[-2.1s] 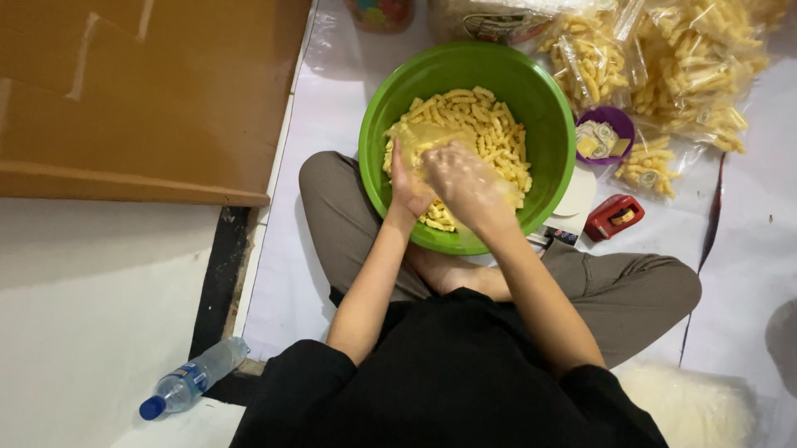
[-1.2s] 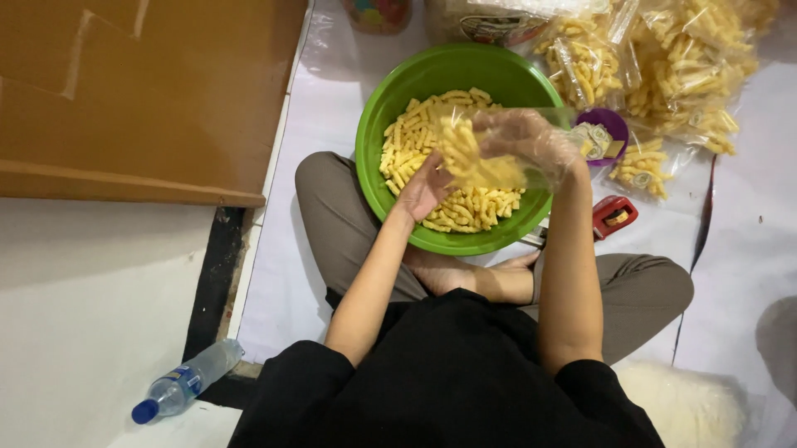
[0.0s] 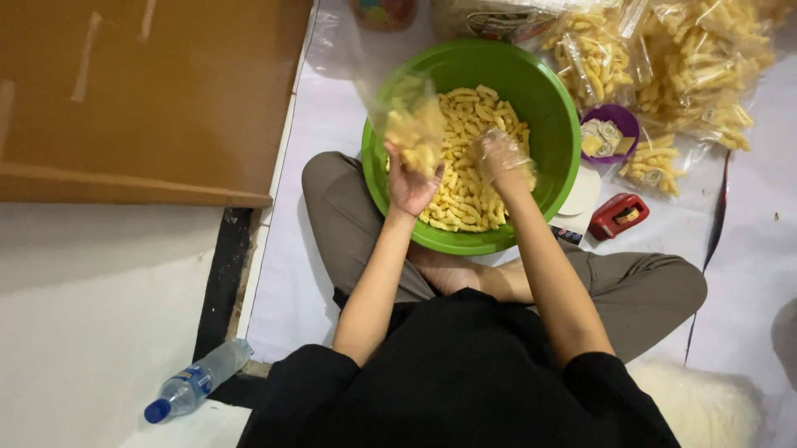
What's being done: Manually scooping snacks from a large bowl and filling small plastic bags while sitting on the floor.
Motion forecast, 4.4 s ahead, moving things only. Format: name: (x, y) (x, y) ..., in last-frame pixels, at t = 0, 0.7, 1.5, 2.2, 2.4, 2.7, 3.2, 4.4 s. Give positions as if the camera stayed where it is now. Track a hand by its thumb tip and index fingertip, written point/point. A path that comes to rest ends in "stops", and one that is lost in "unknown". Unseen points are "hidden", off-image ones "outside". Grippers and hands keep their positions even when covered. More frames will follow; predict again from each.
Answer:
clear plastic snack bag: (407, 119) (405, 120) (432, 119) (478, 147) (476, 147) (471, 146) (460, 139) (495, 150)
handful of yellow snack sticks: hidden (482, 122) (496, 68) (469, 135) (449, 140) hidden hidden hidden
left hand: (387, 141)/(406, 145) (386, 143)/(405, 140) (401, 136)/(422, 136) (446, 158)/(452, 146) (452, 164)/(457, 145) (435, 153)/(451, 144) (424, 149)/(443, 143) (477, 132)/(479, 125)
right hand: (478, 147)/(481, 148) (460, 127)/(467, 121) (484, 89)/(491, 103) (479, 147)/(504, 163) (466, 150)/(468, 153) (471, 161)/(470, 159) (584, 105)/(557, 100) (523, 135)/(521, 128)

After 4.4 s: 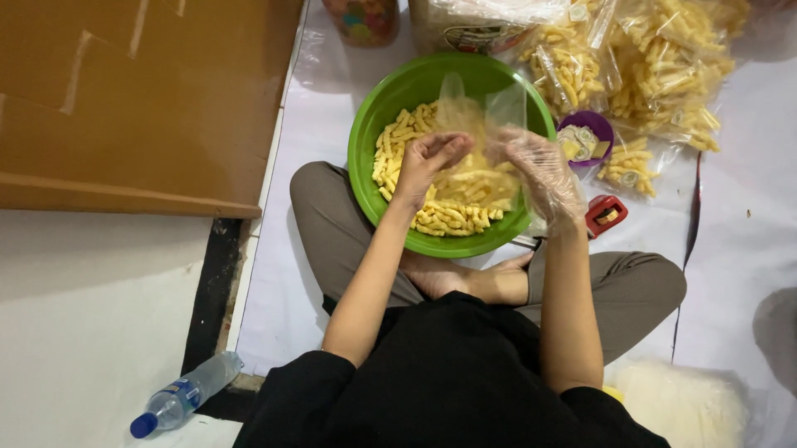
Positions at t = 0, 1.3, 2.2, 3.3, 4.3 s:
clear plastic snack bag: (477, 156) (479, 163) (555, 193) (563, 181) (550, 117)
left hand: (460, 140)/(462, 133) (444, 139)/(451, 133) (401, 164)/(427, 155) (385, 162)/(404, 151) (425, 161)/(452, 159)
right hand: (502, 140)/(500, 134) (520, 138)/(519, 144) (585, 179)/(587, 184) (605, 159)/(644, 143) (550, 150)/(552, 139)

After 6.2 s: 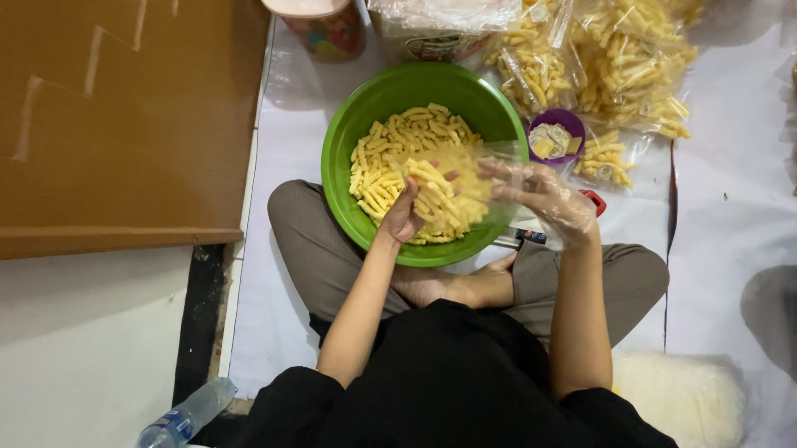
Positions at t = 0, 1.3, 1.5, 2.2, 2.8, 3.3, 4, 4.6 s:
clear plastic snack bag: (451, 187) (442, 174) (442, 173) (442, 174) (443, 176) (450, 172) (444, 151) (451, 175)
small round label: hidden hidden hidden (559, 129) (491, 154) (451, 170) (419, 183) (455, 210)
left hand: (406, 176)/(434, 160) (387, 164)/(415, 152) (386, 165)/(414, 153) (387, 165)/(416, 154) (391, 166)/(419, 153) (417, 176)/(430, 163) (404, 172)/(415, 166) (420, 200)/(423, 187)
right hand: (499, 189)/(486, 162) (545, 146)/(555, 134) (550, 136)/(556, 132) (558, 126)/(564, 127) (500, 162)/(500, 152) (440, 189)/(454, 190) (482, 169)/(491, 143) (494, 146)/(494, 138)

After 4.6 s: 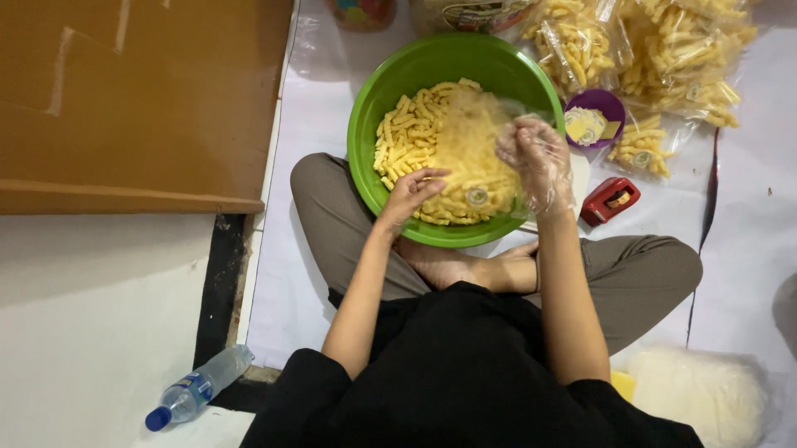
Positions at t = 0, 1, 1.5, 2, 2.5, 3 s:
clear plastic snack bag: (476, 159) (457, 171) stops
small round label: (477, 197) (457, 200) stops
left hand: (441, 184)/(444, 170) (428, 127)/(430, 121) (421, 130)/(428, 130) (424, 126)/(426, 124) (430, 129)/(427, 119) (425, 129)/(427, 129)
right hand: (524, 131)/(524, 122) (488, 129)/(484, 123) (496, 127)/(493, 131) (501, 129)/(483, 130) (479, 134)/(486, 121) (490, 139)/(487, 136)

